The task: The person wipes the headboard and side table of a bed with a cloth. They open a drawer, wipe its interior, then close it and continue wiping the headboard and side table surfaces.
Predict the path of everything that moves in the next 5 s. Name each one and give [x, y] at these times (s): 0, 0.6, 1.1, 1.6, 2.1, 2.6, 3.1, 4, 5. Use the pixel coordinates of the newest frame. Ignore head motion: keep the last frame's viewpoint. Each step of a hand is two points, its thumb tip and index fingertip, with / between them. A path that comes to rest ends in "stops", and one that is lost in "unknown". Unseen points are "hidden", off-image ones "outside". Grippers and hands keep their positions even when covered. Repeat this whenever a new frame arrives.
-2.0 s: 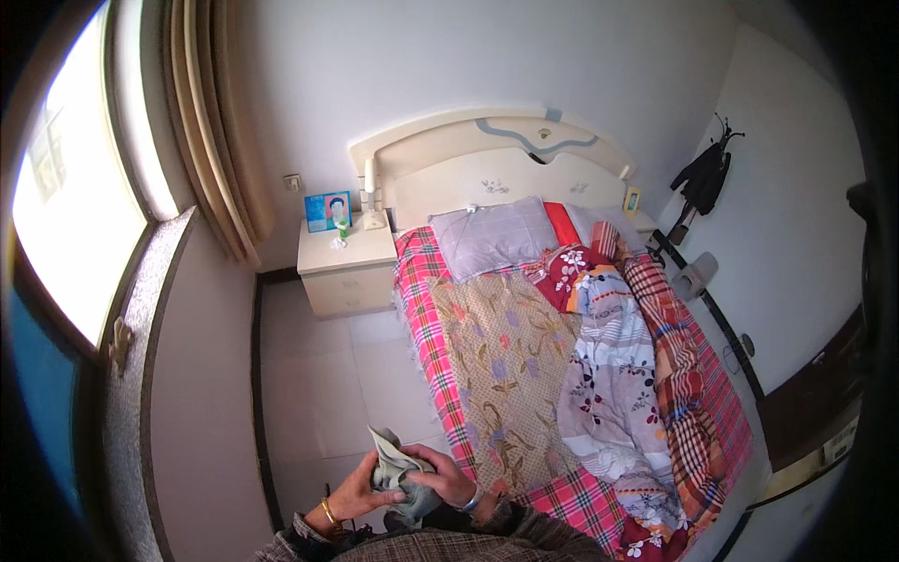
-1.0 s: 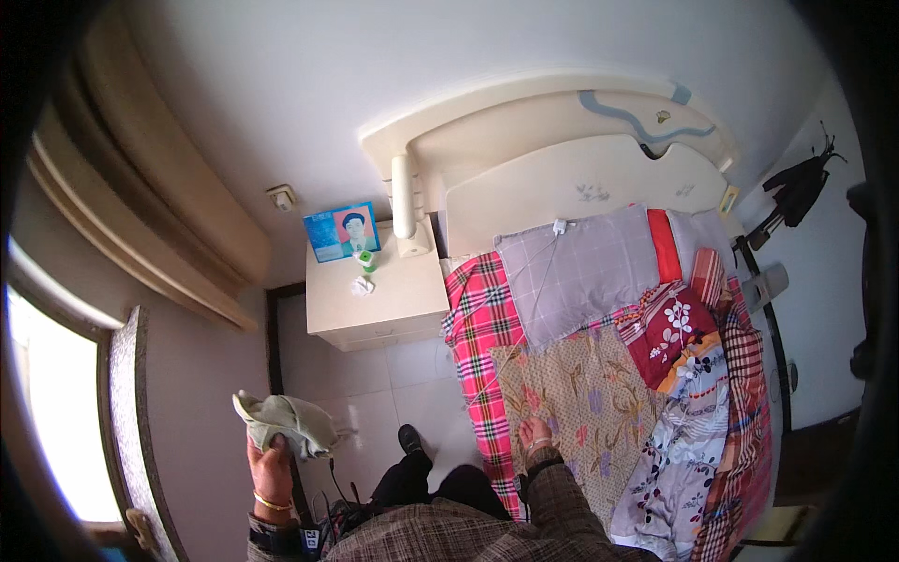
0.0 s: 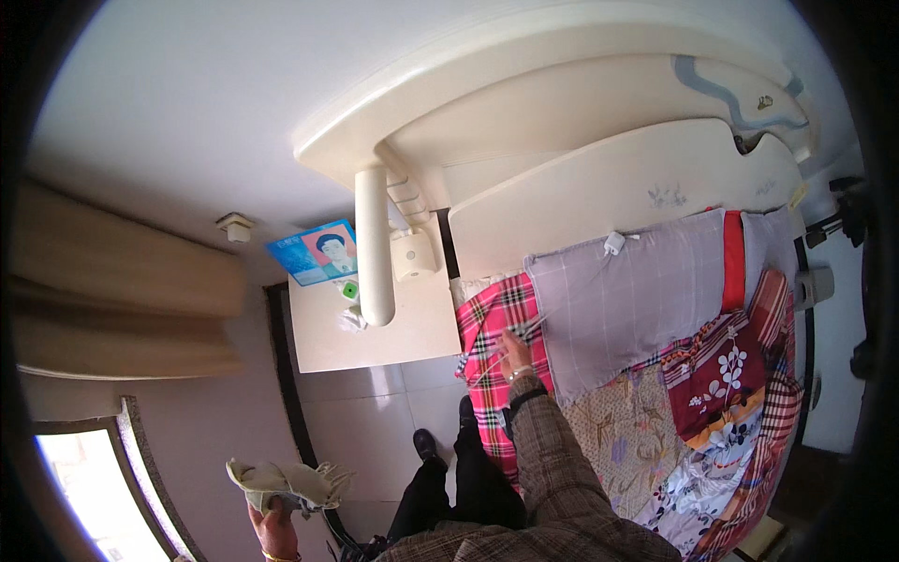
gray-green cloth: [288, 483] [267, 433] [275, 355] [652, 125] [769, 50] [752, 48] [586, 20] [385, 83] [322, 159]
white desk lamp: [375, 246] [375, 246] [375, 246] [375, 246] [375, 246] [375, 246] [375, 246] [391, 245] [392, 256]
white charger with cable: [551, 312] [646, 270] stops
left hand: [275, 497]/[261, 476] [262, 451]/[237, 418] [280, 376]/[262, 340] [201, 311]/[205, 290] [178, 344]/[174, 334] [208, 339]/[204, 329] [241, 298]/[245, 293] [395, 260]/[394, 256] [403, 276]/[406, 271]
right hand: [504, 332]/[503, 329] [690, 356]/[716, 338] [286, 404]/[270, 325] [687, 134]/[689, 120] [759, 61]/[776, 60] [739, 63]/[750, 47] [562, 55]/[563, 24] [392, 129]/[368, 100] [340, 177]/[322, 173]

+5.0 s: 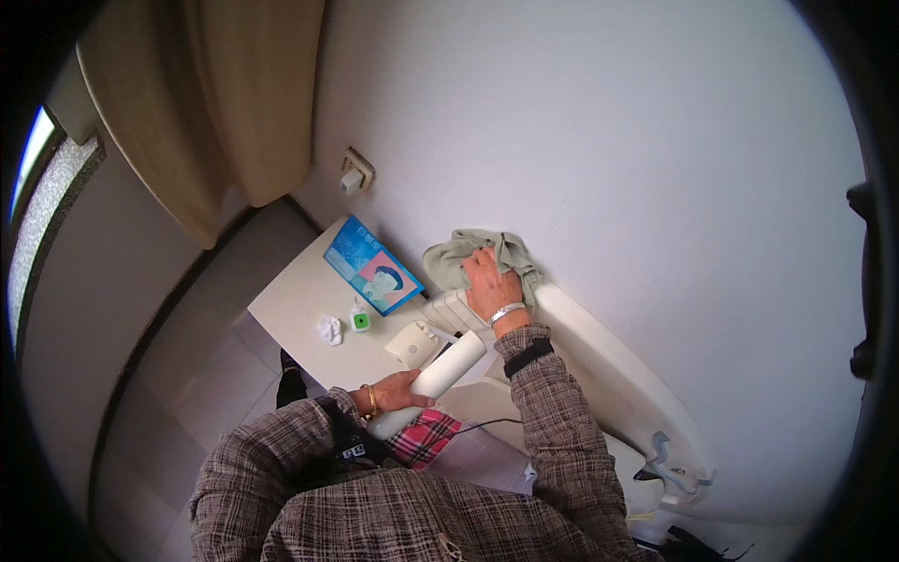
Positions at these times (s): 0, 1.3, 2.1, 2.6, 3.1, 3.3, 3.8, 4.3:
gray-green cloth: [480, 259] [437, 313] [462, 302] [556, 319] [553, 388] [544, 406] [565, 443] [490, 378]
white desk lamp: [437, 378] [413, 407] [396, 397] [402, 394] [403, 392] [396, 394] [391, 391] [385, 383]
left hand: [434, 404]/[426, 384] [393, 452]/[392, 429] [389, 430]/[388, 413] [396, 416]/[394, 400] [394, 410]/[395, 393] [387, 412]/[388, 395] [381, 409]/[377, 386] [370, 407]/[364, 384]
right hand: [472, 287]/[468, 267] [431, 322]/[431, 322] [453, 324]/[448, 314] [571, 347]/[566, 326] [576, 408]/[574, 386] [565, 421]/[562, 400] [582, 450]/[580, 431] [477, 399]/[490, 379]

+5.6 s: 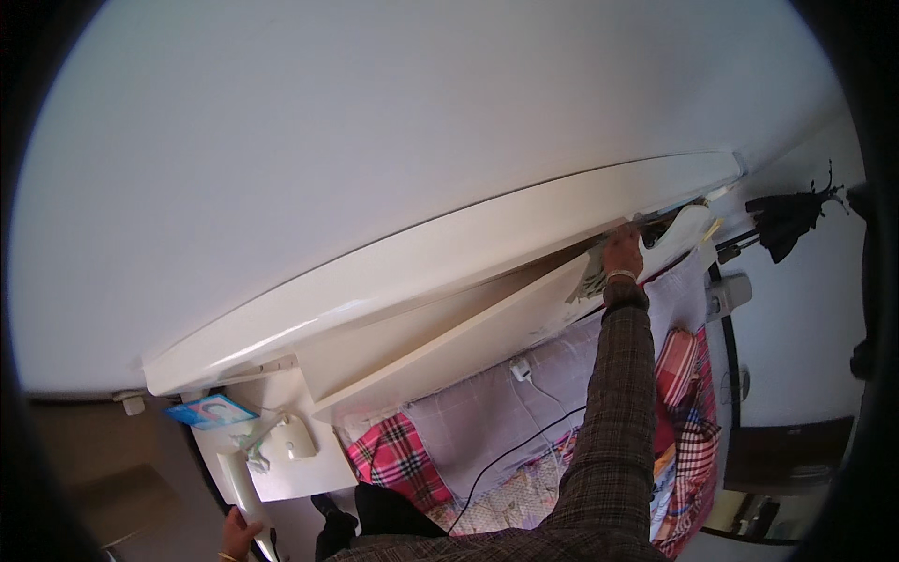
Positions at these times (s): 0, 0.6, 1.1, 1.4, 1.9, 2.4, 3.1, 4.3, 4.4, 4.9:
gray-green cloth: [598, 267] [477, 329] [383, 379] [388, 389] [400, 408] [424, 402] hidden [477, 299] [469, 302] [362, 348]
cream hinged headboard panel with brown back: [541, 312] [541, 312] [541, 312] [540, 330] [572, 334] [576, 348] [518, 364] [538, 356] [539, 357] [510, 360]
left hand: [258, 525]/[249, 507] [266, 516]/[243, 484] [267, 494]/[229, 456] [349, 447]/[333, 405] [359, 432]/[358, 426] [360, 447]/[363, 438] [359, 457]/[364, 445] [363, 442]/[366, 433] [364, 443]/[367, 434] [373, 432]/[373, 418]
right hand: [614, 235]/[620, 227] [488, 303]/[492, 293] [396, 362]/[397, 348] [399, 378]/[401, 364] [408, 411]/[410, 394] [453, 376]/[458, 358] [617, 251]/[626, 249] [460, 307]/[472, 289] [449, 313]/[460, 294] [355, 358]/[358, 331]

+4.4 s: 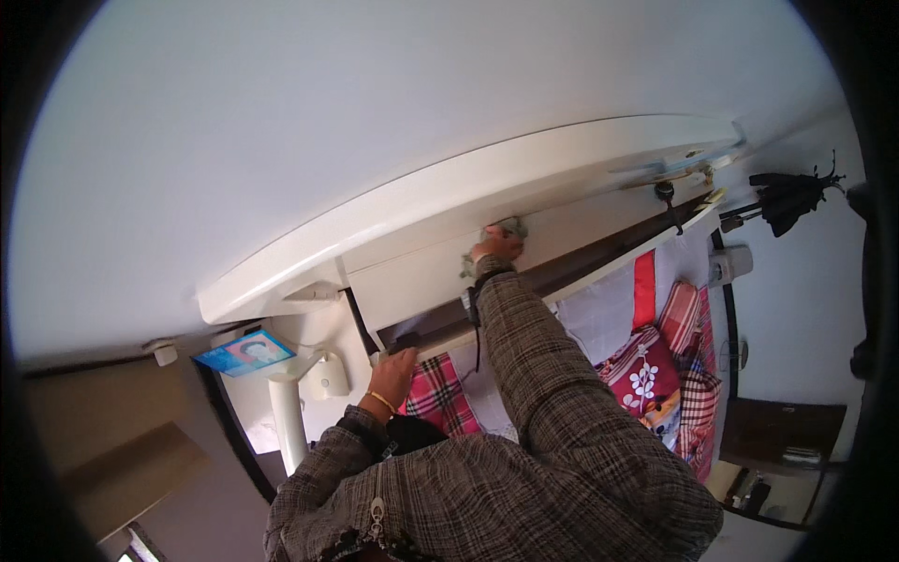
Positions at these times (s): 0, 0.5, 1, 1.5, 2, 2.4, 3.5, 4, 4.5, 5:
gray-green cloth: [501, 236] [398, 279] [341, 318] [457, 277] [339, 312] [584, 245] [577, 328] [508, 435] stops
cream hinged headboard panel with brown back: [569, 281] [536, 288] [518, 295] [522, 296] [541, 286] [538, 271] [556, 268] [567, 324] [558, 345] [548, 347]
left hand: [410, 365]/[413, 356] [418, 355]/[417, 342] [416, 354]/[417, 342] [418, 353]/[420, 336] [407, 354]/[409, 344] [396, 331]/[396, 318] [397, 334]/[396, 326] [421, 393]/[430, 386] [430, 418]/[438, 407] [402, 411]/[399, 402]
right hand: [483, 246]/[493, 230] [399, 285]/[403, 260] [358, 317]/[345, 292] [458, 289]/[464, 263] [350, 312]/[342, 284] [590, 240]/[606, 215] [590, 329]/[604, 309] [530, 358]/[538, 354] [527, 388]/[531, 388] [520, 406]/[521, 403]

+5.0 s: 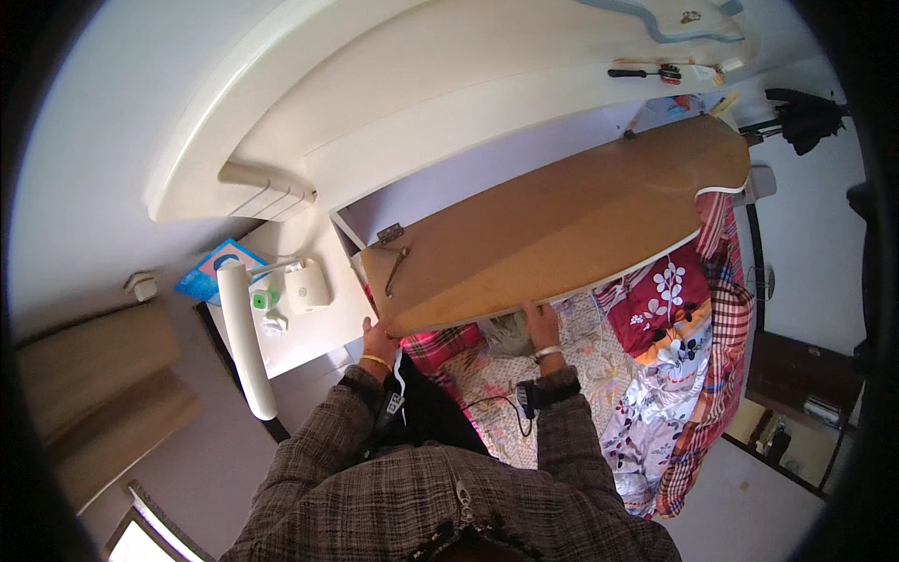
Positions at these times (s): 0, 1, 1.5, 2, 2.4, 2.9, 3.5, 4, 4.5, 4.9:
gray-green cloth: [507, 336] [642, 227] [595, 208] [562, 269] [665, 236] [633, 280] [624, 265] [510, 213] [466, 235] [463, 234]
cream hinged headboard panel with brown back: [548, 225] [547, 244] [545, 237] [561, 226] [567, 235] [563, 230] [560, 227] [553, 236] [537, 240] [537, 240]
metal support arm: [396, 271] [396, 271] [396, 271] [396, 271] [396, 271] [396, 271] [396, 271] [396, 271] [400, 261] [392, 253]
left hand: [389, 318]/[388, 309] [391, 333]/[395, 319] [390, 334]/[392, 323] [391, 335]/[392, 321] [389, 333]/[392, 322] [387, 329]/[394, 322] [385, 318]/[390, 313] [401, 299]/[395, 291] [402, 285]/[399, 282] [401, 283]/[396, 276]
right hand: [523, 303]/[527, 301] [605, 237]/[605, 217] [595, 228]/[591, 207] [590, 285]/[580, 276] [651, 263]/[651, 251] [652, 308]/[641, 283] [651, 282]/[637, 255] [521, 206]/[514, 192] [474, 242]/[463, 228] [468, 246]/[454, 232]

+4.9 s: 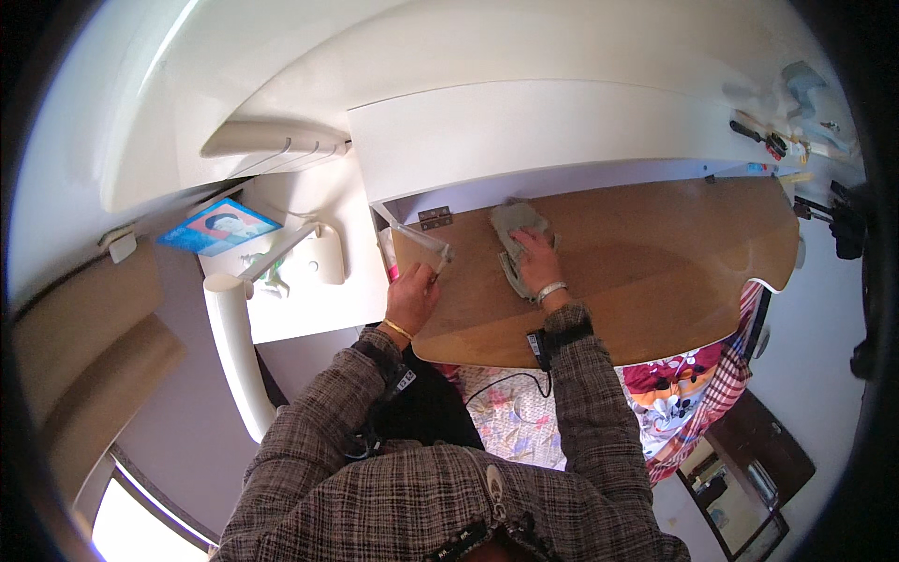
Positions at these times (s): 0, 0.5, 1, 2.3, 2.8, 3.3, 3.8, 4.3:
gray-green cloth: [520, 242] [427, 261] [622, 211] [427, 144] [578, 144] [485, 150] [472, 161] [634, 153]
metal support arm: [437, 254] [419, 265] [419, 259] [571, 252] stops
left hand: [436, 283]/[432, 273] [432, 296]/[430, 280] [429, 294]/[426, 279] [478, 127]/[488, 120] [476, 130]/[486, 123] [578, 115]/[587, 99] [558, 115]/[565, 103] [567, 114]/[563, 112]
right hand: [521, 255]/[510, 234] [442, 285]/[427, 275] [595, 224]/[601, 216] [410, 156]/[402, 147] [591, 138]/[604, 129] [455, 155]/[452, 136] [452, 142]/[444, 128] [618, 147]/[626, 123]

